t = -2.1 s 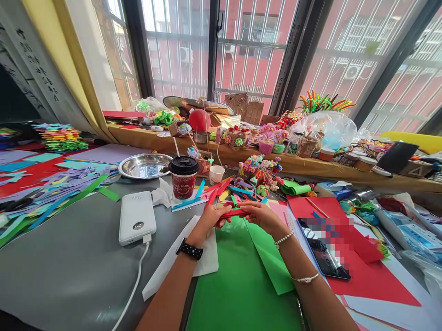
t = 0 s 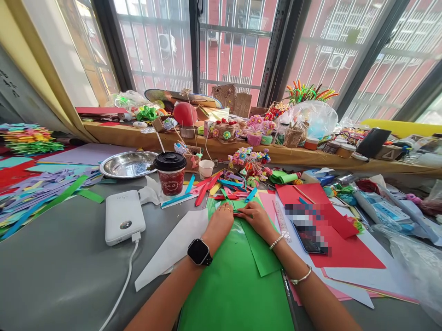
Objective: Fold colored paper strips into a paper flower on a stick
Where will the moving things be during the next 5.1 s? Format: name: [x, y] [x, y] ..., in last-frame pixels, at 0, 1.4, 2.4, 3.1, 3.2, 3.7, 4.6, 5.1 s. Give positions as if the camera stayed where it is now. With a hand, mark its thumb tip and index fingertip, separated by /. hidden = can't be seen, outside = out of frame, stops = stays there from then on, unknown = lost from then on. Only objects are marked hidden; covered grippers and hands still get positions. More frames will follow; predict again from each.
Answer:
left hand: [226, 215]/[232, 208] [223, 216]/[231, 211] [226, 216]/[231, 215] [230, 197]/[235, 188] [234, 203]/[240, 196] [239, 208]/[244, 209] [236, 212]/[240, 205] [238, 225]/[235, 224]

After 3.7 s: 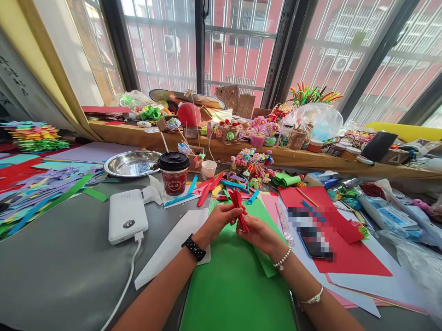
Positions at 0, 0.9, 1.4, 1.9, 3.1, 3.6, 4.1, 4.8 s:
bundle of folded red and colored paper strips: [239, 211] [240, 211] [235, 221] [244, 215] [236, 207] stops
left hand: [243, 210]/[248, 211] [239, 214]/[244, 207] [241, 226]/[239, 226] [243, 221]/[245, 215] [232, 210]/[232, 209] stops
right hand: [244, 218]/[240, 219] [249, 213]/[245, 210] [244, 220]/[240, 219] [248, 217]/[244, 214] [264, 188]/[266, 184] [268, 184]/[267, 187] [268, 183]/[266, 185] [266, 187]/[266, 185]

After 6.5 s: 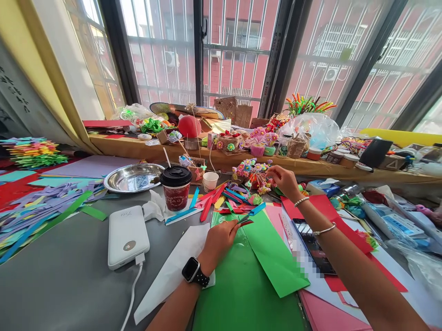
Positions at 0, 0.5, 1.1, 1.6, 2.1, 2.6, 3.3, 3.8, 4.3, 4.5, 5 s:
bundle of folded red and colored paper strips: [242, 222] [241, 221] [231, 209] [233, 210] [238, 213] [238, 213] [236, 215] [236, 212] [238, 213] stops
thin binding wire: [264, 173] [272, 169] [249, 208] [239, 219] [241, 221] [240, 222] [240, 222] stops
left hand: [238, 226]/[239, 224] [238, 224]/[239, 221] [229, 210]/[229, 219] [231, 211]/[228, 223] [236, 214]/[235, 224] [236, 214]/[238, 220] [233, 212]/[234, 227] [238, 216]/[238, 219] [234, 214]/[239, 221] [233, 213]/[236, 224] [235, 216]/[233, 228]
right hand: [269, 172]/[267, 174] [279, 167]/[280, 169] [259, 213]/[254, 215] [244, 222]/[243, 226] [244, 222]/[244, 227] [243, 224]/[242, 229] [243, 225]/[243, 231] [246, 223]/[244, 228] [245, 224]/[243, 228] [245, 225]/[244, 231] [246, 226]/[245, 234]

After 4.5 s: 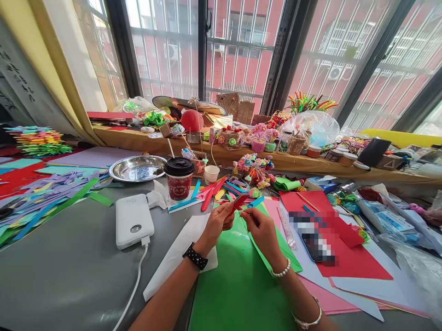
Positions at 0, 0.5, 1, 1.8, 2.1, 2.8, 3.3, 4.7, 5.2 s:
bundle of folded red and colored paper strips: [237, 203] [239, 204] [236, 202] [243, 216] [250, 238] [245, 219] [230, 199] [243, 207] [245, 208]
thin binding wire: [239, 212] [240, 213] [240, 213] [247, 225] [249, 231] [237, 220] [228, 212] [242, 217] [244, 215]
left hand: [233, 202]/[235, 212] [234, 204]/[232, 216] [232, 202]/[236, 211] [239, 212]/[237, 229] [247, 230]/[245, 251] [243, 220]/[242, 227] [226, 206]/[225, 206] [238, 215]/[241, 206] [240, 217]/[245, 208]
right hand: [243, 214]/[242, 219] [244, 214]/[244, 222] [244, 215]/[244, 222] [246, 226]/[249, 234] [251, 231]/[253, 235] [239, 208]/[238, 210] [232, 215]/[230, 220] [243, 218]/[241, 217] [246, 215]/[246, 223]

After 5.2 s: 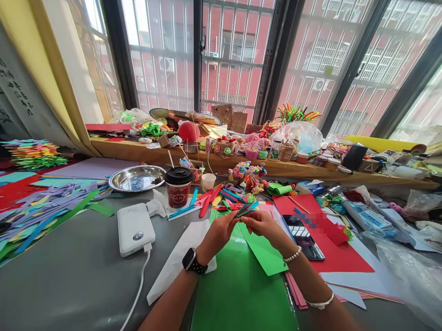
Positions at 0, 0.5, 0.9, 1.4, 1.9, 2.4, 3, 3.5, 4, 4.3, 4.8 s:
bundle of folded red and colored paper strips: [241, 212] [242, 212] [238, 213] [244, 223] [254, 237] [253, 236] [249, 228] [241, 218] [237, 210] [241, 213] [244, 216]
thin binding wire: [240, 219] [239, 219] [236, 221] [242, 224] [247, 226] hidden hidden hidden [239, 224] [244, 224] [246, 224]
left hand: [237, 221]/[241, 212] [237, 215]/[236, 226] [235, 213]/[242, 221] [238, 218]/[246, 232] [254, 241]/[257, 225] [255, 243]/[251, 213] [247, 233]/[245, 221] [241, 223]/[238, 225] [236, 217]/[236, 218] [240, 218]/[243, 225] [242, 220]/[239, 231]
right hand: [242, 218]/[242, 226] [239, 218]/[243, 228] [237, 220]/[240, 234] [245, 229]/[245, 233] [252, 228]/[254, 231] [251, 224]/[256, 224] [250, 215]/[252, 216] [249, 219]/[248, 226] [242, 224]/[244, 233] [249, 223]/[247, 230] [253, 222]/[249, 228]

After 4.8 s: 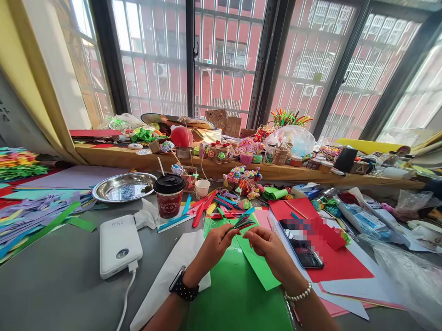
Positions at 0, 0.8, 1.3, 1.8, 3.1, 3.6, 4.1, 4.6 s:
bundle of folded red and colored paper strips: [239, 225] [240, 230] [243, 237] [249, 255] [233, 219] [235, 224] [236, 232] [236, 239]
thin binding wire: [241, 234] [238, 245] [242, 248] hidden [241, 230] [237, 242] [240, 247] [244, 244]
left hand: [238, 230]/[235, 242] [236, 225]/[231, 238] [242, 229]/[235, 249] [248, 245]/[248, 265] [232, 225]/[232, 223] [232, 221]/[230, 233] unknown
right hand: [248, 232]/[245, 239] [241, 242]/[244, 250] [245, 247]/[250, 255] [251, 261]/[254, 262] [247, 229]/[246, 239] [241, 240]/[240, 251] [241, 244]/[240, 256] [247, 243]/[244, 250]

